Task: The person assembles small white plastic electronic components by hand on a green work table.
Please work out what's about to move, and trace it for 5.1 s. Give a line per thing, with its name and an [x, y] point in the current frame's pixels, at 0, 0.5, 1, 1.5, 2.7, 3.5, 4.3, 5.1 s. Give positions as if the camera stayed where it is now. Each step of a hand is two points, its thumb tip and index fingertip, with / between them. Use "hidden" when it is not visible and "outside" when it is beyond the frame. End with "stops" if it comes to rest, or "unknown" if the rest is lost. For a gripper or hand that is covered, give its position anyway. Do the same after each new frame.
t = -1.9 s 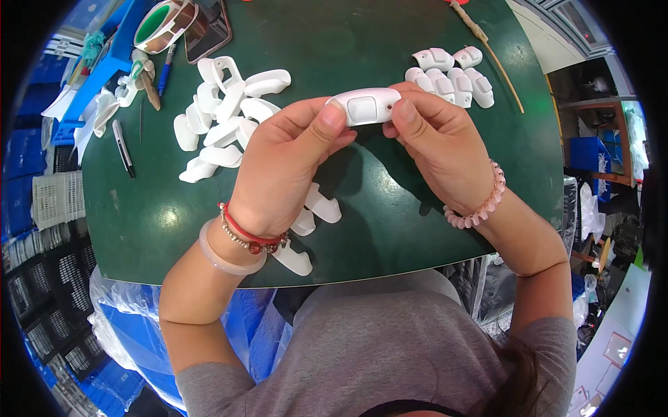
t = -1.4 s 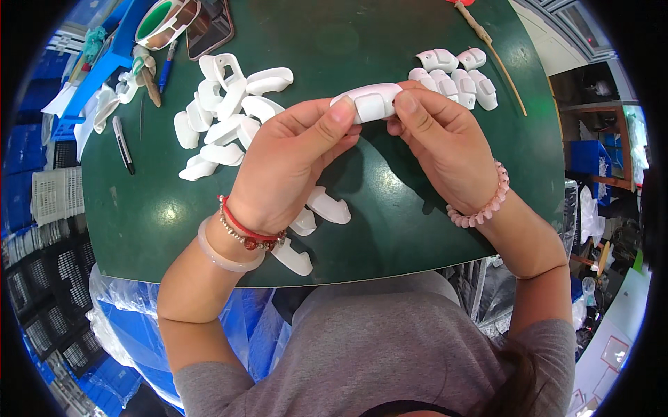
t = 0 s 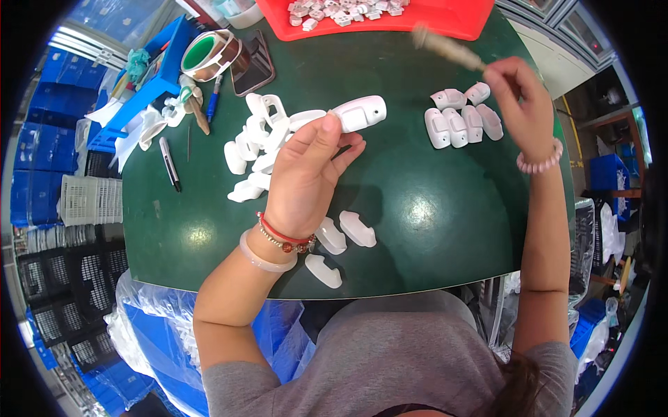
white plastic housing with button: [358, 114] [369, 121] [398, 140] [440, 173] [441, 175] [441, 175] [441, 175] hidden
tape-wrapped wooden stick: [482, 68] [458, 94] [502, 70] [503, 75] hidden [498, 75] stops
white plastic housing shell: [357, 229] [357, 229] [357, 229] [357, 229] [342, 131] [325, 130] [360, 143] [373, 154]
small white button insert: hidden hidden hidden hidden hidden [410, 76] [426, 118] [376, 155]
left hand: [324, 116]/[351, 117] [333, 124]/[356, 122] [359, 141]/[372, 139] [417, 151]/[411, 150] [351, 127]/[362, 103] [325, 124]/[346, 107] [369, 164]/[362, 123] [383, 178]/[374, 135]
right hand: [490, 77]/[492, 74] [463, 108]/[471, 98] [502, 74]/[502, 71] [494, 65]/[496, 68] [390, 4]/outside [411, 75]/[411, 55] [431, 125]/[410, 106] [407, 165]/[389, 139]

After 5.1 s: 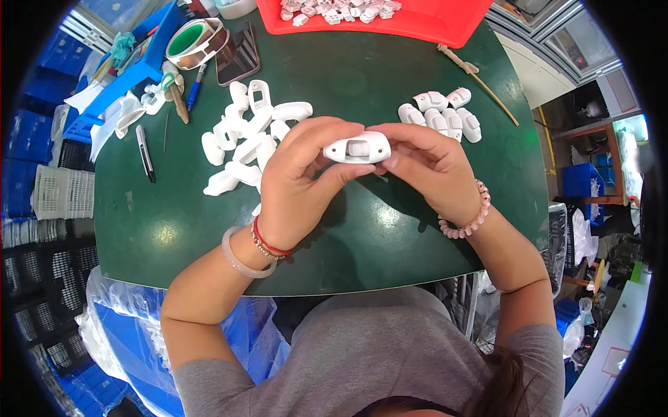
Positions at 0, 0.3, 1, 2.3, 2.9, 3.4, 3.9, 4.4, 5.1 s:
white plastic housing shell: [357, 148] [361, 156] [369, 143] [369, 149] [367, 143] [372, 150] [377, 154] [410, 107] [443, 110]
small white button insert: [359, 149] [365, 158] [368, 148] [367, 157] [366, 152] [374, 157] [378, 161] [413, 113] hidden
white plastic housing shell: [259, 97] [259, 97] [259, 97] [259, 97] [259, 97] [259, 97] [259, 97] [259, 97] [289, 97]
left hand: [364, 172]/[358, 130] [357, 173]/[363, 135] [339, 136]/[363, 134] [341, 143]/[361, 137] [341, 133]/[349, 124] [348, 145]/[343, 133] [352, 152]/[352, 134] [283, 101]/[258, 77] [291, 111]/[284, 97]
right hand: [389, 160]/[372, 134] [392, 156]/[373, 142] [395, 146]/[374, 132] [392, 158]/[377, 153] [392, 143]/[372, 145] [398, 137]/[380, 151] [403, 139]/[385, 155] [439, 102]/[419, 114] [455, 85]/[457, 90]

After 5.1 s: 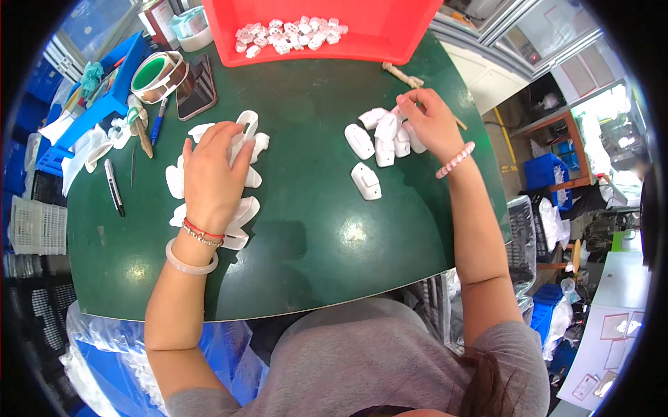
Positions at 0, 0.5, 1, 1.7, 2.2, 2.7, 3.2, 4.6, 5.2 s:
white plastic housing shell: [244, 128] [259, 125] [270, 132] [296, 159] [318, 172] [318, 173] [319, 161] [318, 169] [315, 163]
small white button insert: hidden hidden [327, 90] [330, 157] [318, 174] [317, 176] [324, 165] [319, 175] [318, 172]
left hand: [247, 142]/[240, 129] [265, 142]/[244, 109] [262, 136]/[268, 115] [305, 182]/[297, 130] [313, 193]/[313, 156] [312, 196]/[314, 156] [307, 177]/[309, 151] [294, 172]/[311, 164] [293, 170]/[298, 157]
right hand: [400, 101]/[403, 106] [336, 37]/[343, 24] [343, 78]/[323, 76] [348, 146]/[319, 148] [345, 155]/[319, 161] [348, 158]/[322, 165] [350, 160]/[327, 156] [340, 168]/[330, 182] [340, 168]/[322, 165]

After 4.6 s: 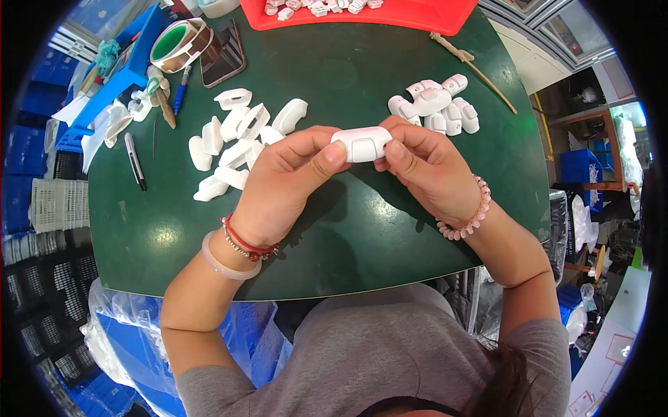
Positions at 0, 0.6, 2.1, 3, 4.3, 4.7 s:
white plastic housing shell: [361, 144] [359, 137] [454, 88] stops
white plastic housing shell: [289, 115] [289, 115] [303, 111] [321, 107] [355, 146] [356, 147]
small white button insert: hidden hidden hidden [371, 3] [360, 146] [358, 147]
left hand: [333, 146]/[352, 137] [333, 144]/[338, 129] [310, 121]/[305, 99] [325, 125]/[319, 84] [349, 172]/[350, 127] [344, 167]/[346, 126]
right hand: [387, 145]/[374, 159] [388, 145]/[366, 139] [450, 58]/[453, 54] [379, 3]/outside [394, 130]/[367, 126] [391, 131]/[362, 133]

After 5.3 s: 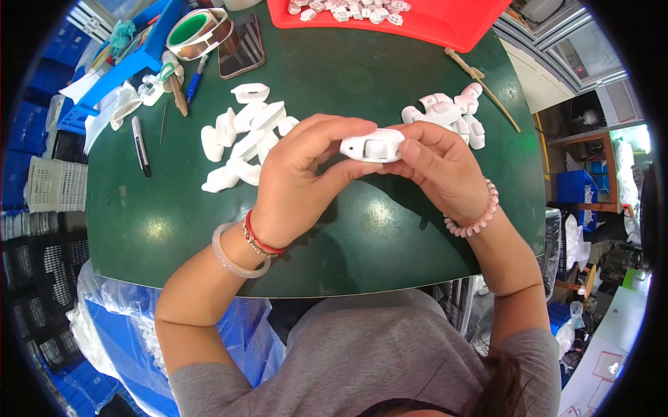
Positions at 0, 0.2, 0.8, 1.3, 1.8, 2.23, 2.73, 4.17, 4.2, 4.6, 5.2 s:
tape-wrapped wooden stick: [485, 87] [485, 87] [485, 87] [485, 87] [485, 87] [485, 87] [485, 87] [494, 66] [492, 61] [419, 107] [419, 105]
white plastic housing shell: [373, 147] [376, 141] [373, 137] [371, 143] [373, 141] [371, 144] [370, 135] [336, 102] [333, 100] [304, 80] [300, 77]
small white button insert: [376, 149] [379, 144] [376, 142] [370, 148] [375, 150] [373, 151] [364, 139] [334, 110] [332, 107] [307, 88] [301, 85]
left hand: [361, 167]/[369, 127] [359, 154]/[363, 122] [348, 130]/[364, 132] [347, 133]/[357, 137] [349, 135]/[362, 138] [343, 132]/[362, 133] [328, 118]/[353, 128] [295, 107]/[330, 111] [290, 105]/[326, 108] [270, 91]/[298, 97] [261, 91]/[291, 96]
right hand: [409, 142]/[381, 138] [412, 136]/[385, 131] [404, 137]/[382, 132] [395, 147]/[374, 138] [398, 143]/[379, 144] [401, 140]/[378, 141] [407, 127]/[377, 134] [495, 80]/[497, 81] [496, 76]/[497, 78] [433, 118]/[442, 119] [433, 117]/[442, 118]

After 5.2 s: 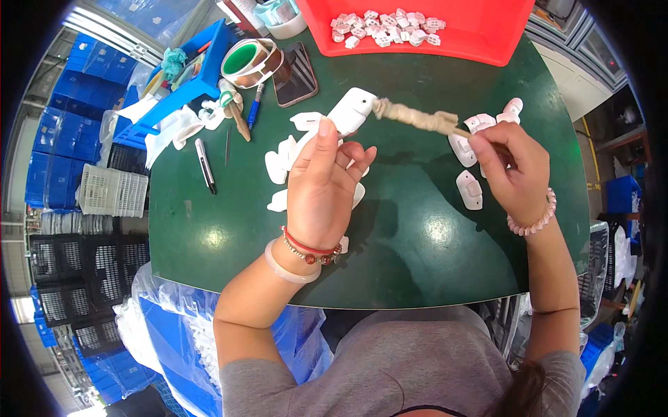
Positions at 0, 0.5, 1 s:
tape-wrapped wooden stick: [459, 131] [444, 146] [475, 107]
white plastic housing shell: [351, 112] [363, 115] [385, 126]
small white button insert: [353, 119] [366, 123] [390, 135]
left hand: [317, 125]/[344, 129] [332, 133]/[363, 131] [358, 140]/[380, 145]
right hand: [473, 142]/[482, 142] [465, 152]/[472, 149] [478, 132]/[469, 124]

